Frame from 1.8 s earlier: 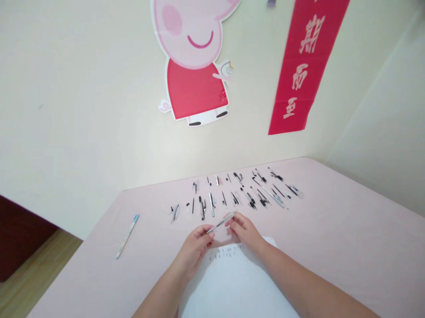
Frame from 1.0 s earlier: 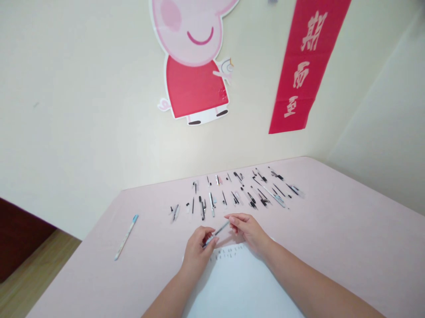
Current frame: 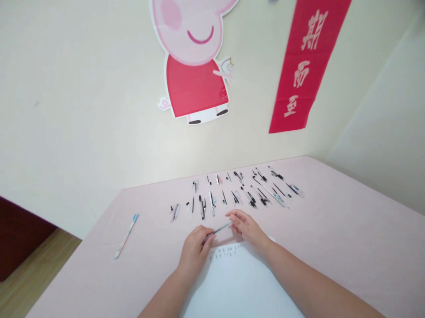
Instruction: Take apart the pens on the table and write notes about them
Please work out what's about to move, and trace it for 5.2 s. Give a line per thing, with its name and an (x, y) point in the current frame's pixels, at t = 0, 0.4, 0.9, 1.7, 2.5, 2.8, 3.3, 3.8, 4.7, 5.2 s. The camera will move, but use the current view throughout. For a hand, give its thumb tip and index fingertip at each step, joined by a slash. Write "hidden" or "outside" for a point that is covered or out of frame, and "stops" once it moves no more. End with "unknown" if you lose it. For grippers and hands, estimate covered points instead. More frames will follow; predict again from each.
clear pen barrel: (220, 229) (221, 228) (221, 227) (220, 226) (219, 226) (219, 225) (220, 225) (221, 225) (229, 220) (232, 214)
left hand: (213, 236)/(216, 236) (212, 234)/(216, 235) (212, 233)/(215, 234) (210, 233)/(213, 231) (209, 234)/(213, 232) (209, 233)/(212, 227) (209, 234)/(214, 230) (210, 233)/(214, 229) (207, 233)/(210, 232) (206, 233)/(210, 231)
right hand: (230, 216)/(227, 219) (228, 218)/(236, 232) (229, 217)/(234, 230) (228, 218)/(232, 227) (225, 220)/(231, 229) (226, 223)/(227, 221) (226, 223)/(226, 220) (228, 217)/(232, 228) (236, 209)/(235, 213) (241, 206)/(239, 210)

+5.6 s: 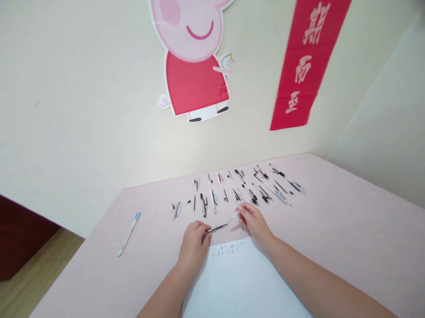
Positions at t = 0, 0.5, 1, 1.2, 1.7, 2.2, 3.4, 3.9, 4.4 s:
clear pen barrel: (233, 219) (226, 228) (226, 227) (226, 226) (223, 232) hidden hidden hidden (223, 233)
left hand: (209, 234)/(212, 230) (219, 237)/(220, 232) (217, 236)/(218, 238) (214, 233)/(217, 234) (218, 235)/(222, 233) (220, 235)/(223, 236) (208, 233)/(211, 228) (208, 232)/(212, 231) (207, 229)/(212, 226)
right hand: (238, 206)/(237, 211) (229, 217)/(229, 221) (229, 217)/(230, 220) (229, 217)/(230, 219) (224, 232)/(223, 232) (225, 235)/(222, 234) (227, 229)/(224, 230) (226, 232)/(226, 237) (229, 219)/(234, 221)

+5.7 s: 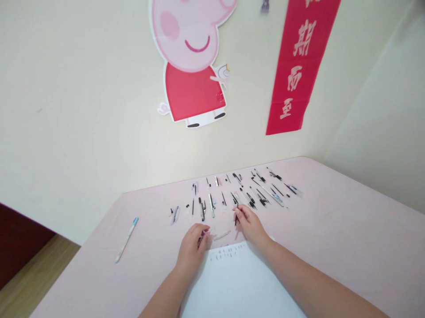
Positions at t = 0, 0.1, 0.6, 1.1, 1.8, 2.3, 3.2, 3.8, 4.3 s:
clear pen barrel: (221, 236) (221, 236) (221, 236) (221, 236) (217, 234) (219, 236) (211, 227) (214, 232) (216, 235)
black ink refill: (236, 216) (236, 217) (223, 225) (223, 229) (227, 229) (229, 234) (226, 229) (224, 230) (230, 229)
left hand: (206, 234)/(210, 231) (206, 234)/(210, 231) (207, 234)/(212, 231) (209, 236)/(214, 232) (211, 238)/(213, 228) (209, 233)/(210, 228) (204, 232)/(203, 231) (205, 238)/(207, 237) (213, 240)/(215, 232)
right hand: (236, 209)/(233, 214) (235, 211)/(230, 211) (229, 227)/(224, 225) (229, 225)/(224, 227) (220, 227)/(224, 231) (221, 225)/(221, 233) (224, 223)/(223, 221) (222, 225)/(223, 229) (220, 229)/(219, 234)

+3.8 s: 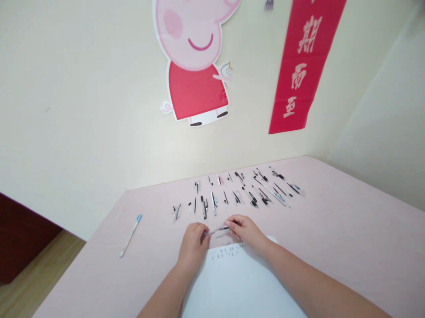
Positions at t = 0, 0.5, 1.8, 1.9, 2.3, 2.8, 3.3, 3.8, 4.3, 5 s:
black ink refill: (226, 228) (232, 226) (226, 231) (226, 234) (227, 235) (223, 228) (223, 227) (227, 226) (230, 224) (221, 236)
left hand: (207, 235)/(209, 235) (215, 237)/(217, 230) (216, 241)/(218, 244) (215, 240)/(218, 242) (215, 240)/(218, 244) (213, 241)/(216, 246) (216, 240)/(217, 237) (215, 241)/(218, 242) (205, 239)/(208, 242) (205, 237)/(208, 226)
right hand: (224, 223)/(225, 226) (222, 227)/(221, 231) (227, 234)/(222, 235) (226, 236)/(222, 239) (227, 235)/(223, 237) (230, 242)/(226, 244) (230, 235)/(227, 235) (235, 230)/(230, 226) (240, 227)/(236, 226) (229, 235)/(222, 227)

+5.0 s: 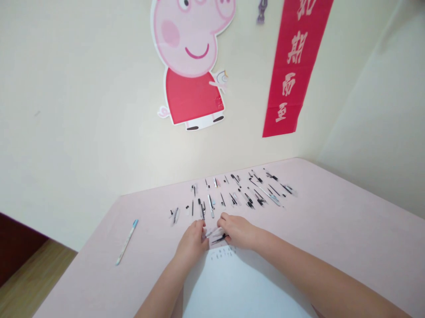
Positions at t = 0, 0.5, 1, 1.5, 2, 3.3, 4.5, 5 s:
clear pen barrel: (212, 232) (213, 230) (215, 229) (215, 228) (214, 222) (216, 230) (194, 213) hidden
black ink refill: (220, 238) (219, 236) (222, 236) (223, 224) (219, 218) (217, 231) (190, 208) hidden
left hand: (205, 240)/(207, 229) (206, 238)/(210, 234) (210, 234)/(211, 233) (208, 236)/(212, 234) (224, 227)/(222, 227) (216, 220)/(220, 219) (196, 205)/(199, 202) unknown
right hand: (228, 236)/(221, 230) (226, 237)/(223, 233) (231, 237)/(228, 235) (229, 231)/(229, 232) (219, 226)/(221, 227) (220, 219)/(220, 223) (216, 239)/(226, 246) (219, 237)/(225, 244)

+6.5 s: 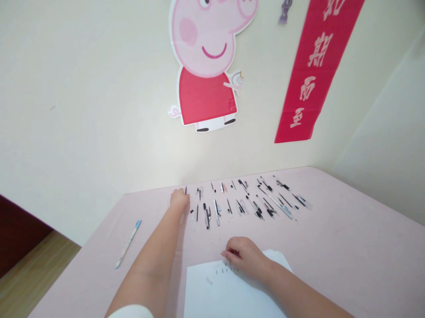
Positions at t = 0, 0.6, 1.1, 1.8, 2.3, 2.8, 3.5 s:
small clear pen tip: (209, 281) (209, 281) (211, 282) (179, 200) (180, 198) (181, 196) hidden

